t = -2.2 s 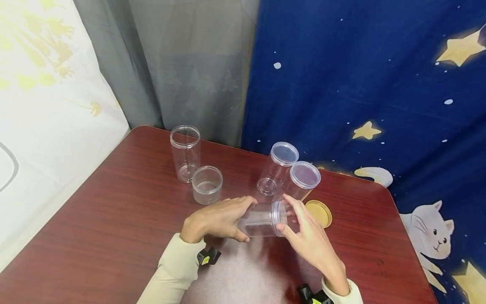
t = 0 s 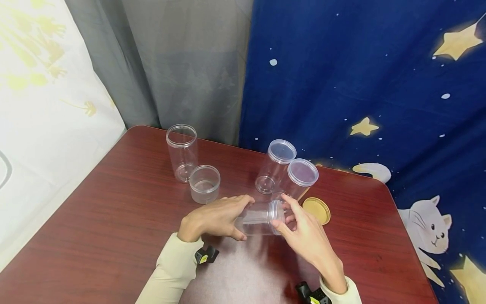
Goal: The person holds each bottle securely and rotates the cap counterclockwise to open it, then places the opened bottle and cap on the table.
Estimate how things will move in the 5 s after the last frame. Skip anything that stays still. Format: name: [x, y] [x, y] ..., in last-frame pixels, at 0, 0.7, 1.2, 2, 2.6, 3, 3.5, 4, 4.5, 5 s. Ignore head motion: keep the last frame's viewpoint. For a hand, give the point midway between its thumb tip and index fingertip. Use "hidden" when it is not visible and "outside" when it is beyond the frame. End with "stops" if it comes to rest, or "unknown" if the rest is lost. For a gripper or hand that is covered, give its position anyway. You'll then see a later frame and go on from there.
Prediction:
wide clear plastic jar: [251, 219] [251, 219] [250, 218] [249, 212] [238, 198] [216, 188] [200, 182] [191, 181] [184, 178] [177, 177]
clear plastic screw lid: [277, 215] [276, 215] [276, 215] [279, 214] [291, 211] [290, 215] [288, 220] [286, 224] [287, 226] [291, 228]
left hand: [245, 221] [245, 221] [244, 220] [241, 213] [229, 202] [211, 193] [195, 187] [187, 183] [181, 182] [176, 179]
right hand: [272, 209] [268, 213] [268, 214] [271, 214] [284, 211] [286, 214] [284, 220] [281, 224] [283, 223] [286, 225]

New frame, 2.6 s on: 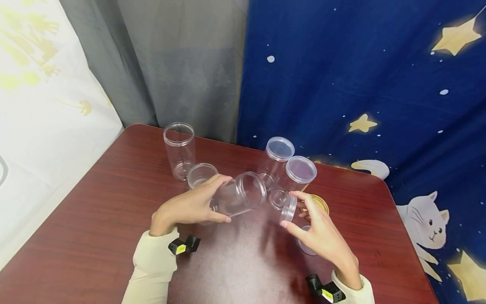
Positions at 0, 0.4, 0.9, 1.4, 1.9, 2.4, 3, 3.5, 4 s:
wide clear plastic jar: [236, 196] [214, 186] [198, 181] [189, 180] [182, 177] [175, 175] [172, 176] [171, 177] [167, 178]
clear plastic screw lid: [289, 209] [288, 213] [287, 218] [285, 222] [286, 223] [290, 225] [285, 226] stops
left hand: [227, 201] [209, 192] [193, 186] [185, 182] [179, 180] [174, 178] [169, 178] [167, 178] [162, 177]
right hand: [282, 209] [284, 211] [283, 217] [280, 221] [281, 221] [285, 222] [283, 225] stops

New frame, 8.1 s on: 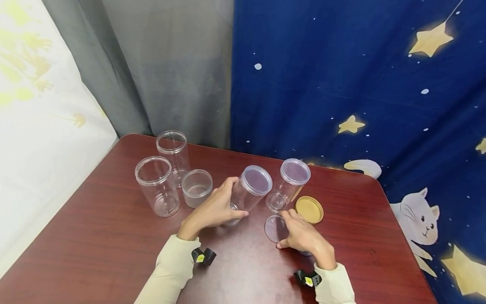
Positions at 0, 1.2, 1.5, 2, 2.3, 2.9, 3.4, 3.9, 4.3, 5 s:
slim clear plastic jar: [244, 199] [243, 223] stops
bluish clear screw lid: [257, 180] [269, 213] stops
left hand: [239, 198] [239, 226] [240, 227] [238, 226] stops
right hand: [274, 232] [262, 210] [261, 212] [259, 215] [257, 216] [257, 218] [257, 214] [261, 211] [260, 212] [258, 213]

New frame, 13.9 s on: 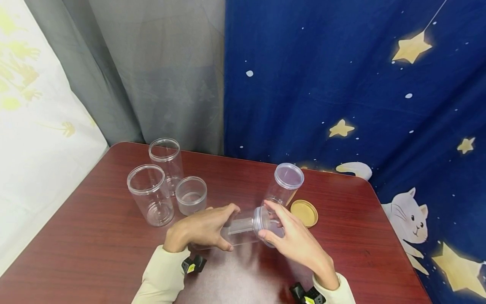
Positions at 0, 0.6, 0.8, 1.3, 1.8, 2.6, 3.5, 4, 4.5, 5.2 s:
left hand: [231, 231] [232, 232] [232, 232] [231, 231] [231, 231] [230, 231] [231, 232] [234, 230] [239, 225] [238, 222]

